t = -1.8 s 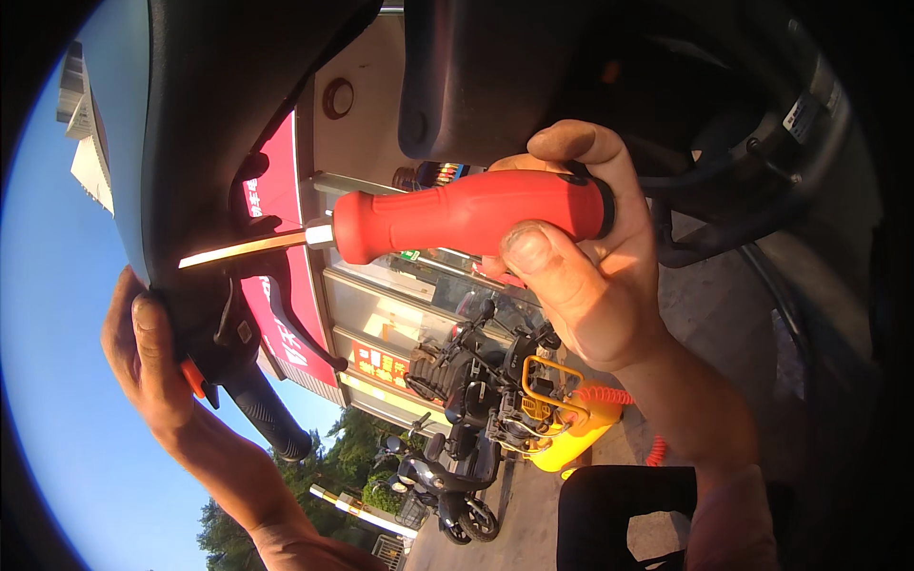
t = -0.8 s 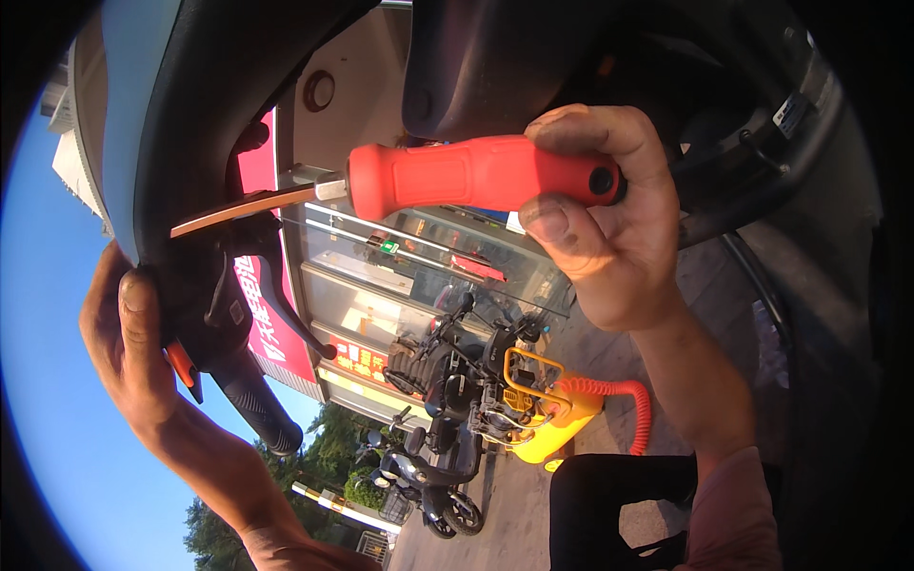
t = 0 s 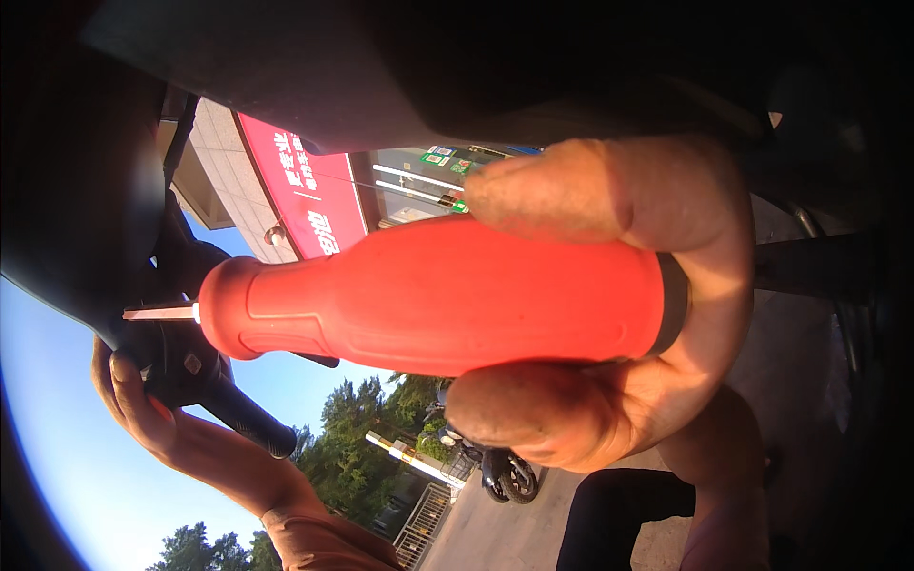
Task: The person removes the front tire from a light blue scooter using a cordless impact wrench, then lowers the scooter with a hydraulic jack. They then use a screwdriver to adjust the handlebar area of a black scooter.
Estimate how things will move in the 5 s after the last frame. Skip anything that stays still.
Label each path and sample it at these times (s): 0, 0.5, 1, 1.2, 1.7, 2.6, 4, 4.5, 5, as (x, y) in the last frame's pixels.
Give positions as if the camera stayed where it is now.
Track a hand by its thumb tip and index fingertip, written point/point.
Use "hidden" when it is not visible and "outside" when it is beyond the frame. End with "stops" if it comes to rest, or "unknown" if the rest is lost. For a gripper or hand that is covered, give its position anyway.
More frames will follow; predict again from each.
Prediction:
red-handled screwdriver: (393, 300) (235, 366) (241, 355) (202, 376) (259, 363) (186, 276) (338, 99) (393, 40) (412, 29)
left hand: (106, 357)/(118, 306) (105, 377)/(113, 324) (105, 364)/(107, 310) (111, 366)/(114, 312) (123, 365)/(128, 295) (121, 336)/(108, 280) (122, 312)/(134, 276) (302, 555)/(254, 517) (179, 259)/(209, 152)
right hand: (474, 420)/(547, 171) (318, 473)/(273, 282) (295, 456)/(298, 316) (311, 469)/(321, 340) (301, 473)/(285, 267) (279, 195)/(397, 3) unknown

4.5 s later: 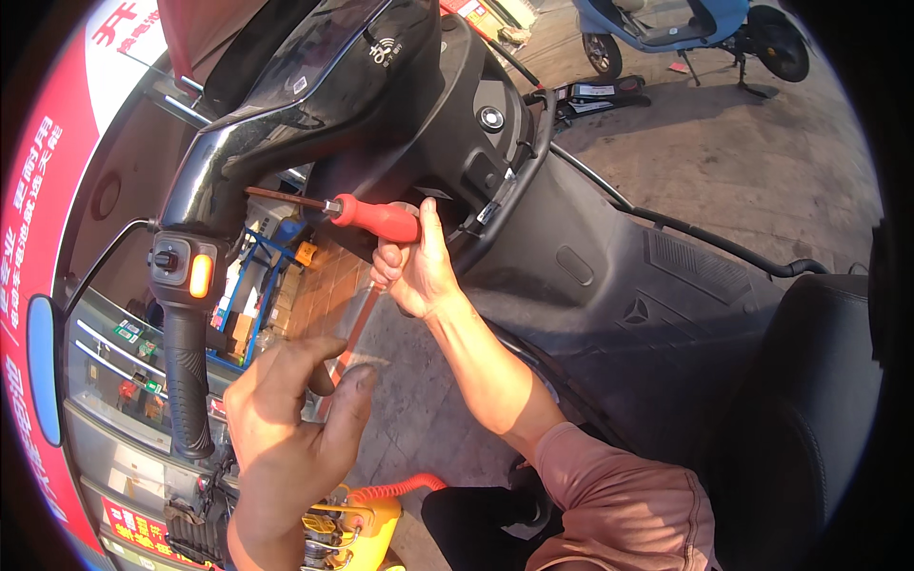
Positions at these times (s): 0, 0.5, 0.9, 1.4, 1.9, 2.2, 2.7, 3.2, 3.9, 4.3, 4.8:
red-handled screwdriver: (357, 214) (362, 214) (361, 216) (362, 213) (361, 219) (358, 220) (362, 218) (365, 212) (355, 217) (337, 229) (329, 230)
left hand: (362, 376)/(337, 342) (314, 222)/(302, 200) (305, 201)/(310, 187) (280, 199)/(288, 176) (265, 204)/(276, 188) (264, 206)/(276, 187) (260, 205)/(277, 187) (263, 204)/(275, 181) (260, 206)/(275, 186) (269, 238)/(285, 221) (104, 295)/(85, 246)
right hand: (416, 201)/(389, 211) (423, 207)/(396, 219) (429, 204)/(395, 210) (426, 204)/(390, 217) (427, 202)/(383, 223) (414, 211)/(388, 218) (426, 204)/(395, 212) (433, 201)/(405, 209) (422, 205)/(397, 205) (422, 210)/(373, 236) (385, 246)/(383, 222)

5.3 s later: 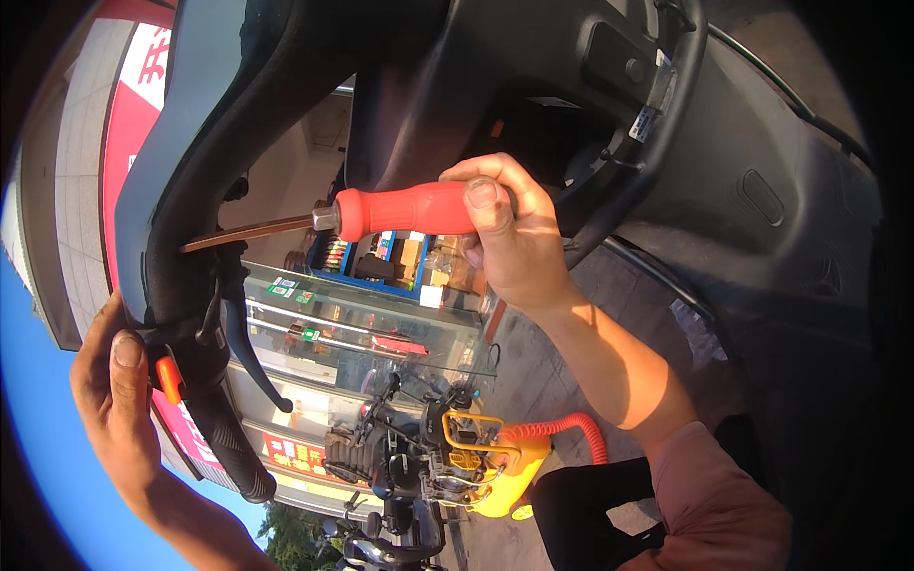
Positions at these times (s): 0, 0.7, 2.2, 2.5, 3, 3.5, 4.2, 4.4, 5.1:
red-handled screwdriver: (377, 213) (452, 187) (416, 219) (428, 212) (429, 229) (407, 230) (442, 258) (455, 239) (436, 220)
left hand: (114, 339)/(113, 303) (72, 359)/(78, 317) (65, 373)/(68, 333) (73, 368)/(76, 327) (62, 377)/(67, 338) (48, 388)/(52, 351) (66, 383)/(69, 346) (75, 362)/(86, 332) (73, 362)/(79, 326)
right hand: (470, 188)/(450, 189) (520, 188)/(505, 142) (437, 277)/(455, 204) (466, 274)/(475, 202) (463, 280)/(486, 227) (437, 277)/(447, 219) (449, 308)/(482, 243) (475, 274)/(472, 204) (468, 289)/(472, 212)

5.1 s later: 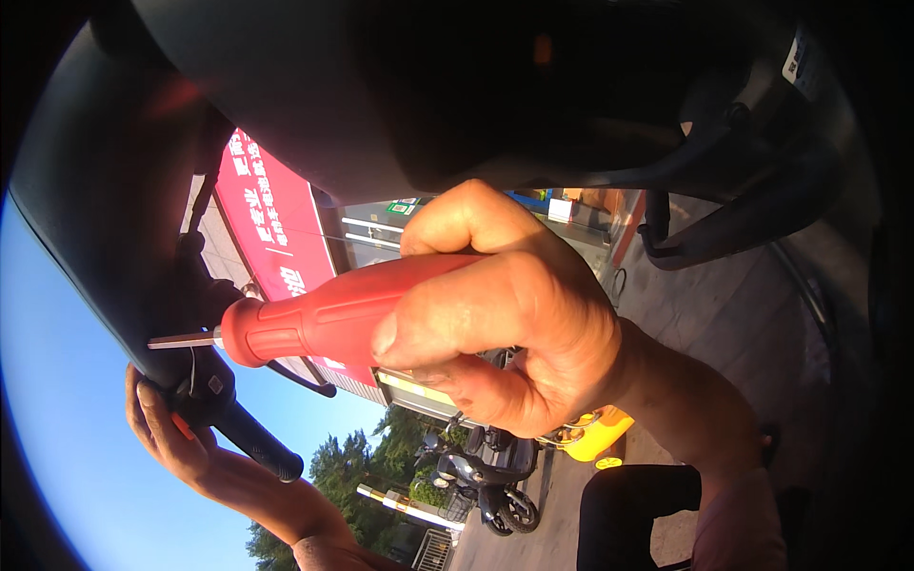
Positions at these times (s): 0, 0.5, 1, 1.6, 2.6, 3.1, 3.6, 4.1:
red-handled screwdriver: (328, 320) (305, 313) (282, 340) (298, 320) (286, 324) (325, 280) (351, 233) (385, 213)
left hand: (136, 390)/(140, 351) (141, 389)/(146, 351) (149, 380)/(155, 341) (153, 371)/(162, 335) (153, 367)/(155, 333) (154, 359)/(159, 323) outside/(244, 537) (293, 358)/(288, 303)
right hand: (406, 401)/(376, 313) (383, 434)/(395, 157) (445, 413)/(439, 157) (453, 352)/(454, 195) (465, 454)/(449, 168) (484, 363)/(473, 168) (507, 344)/(490, 122) (526, 271)/(481, 139)

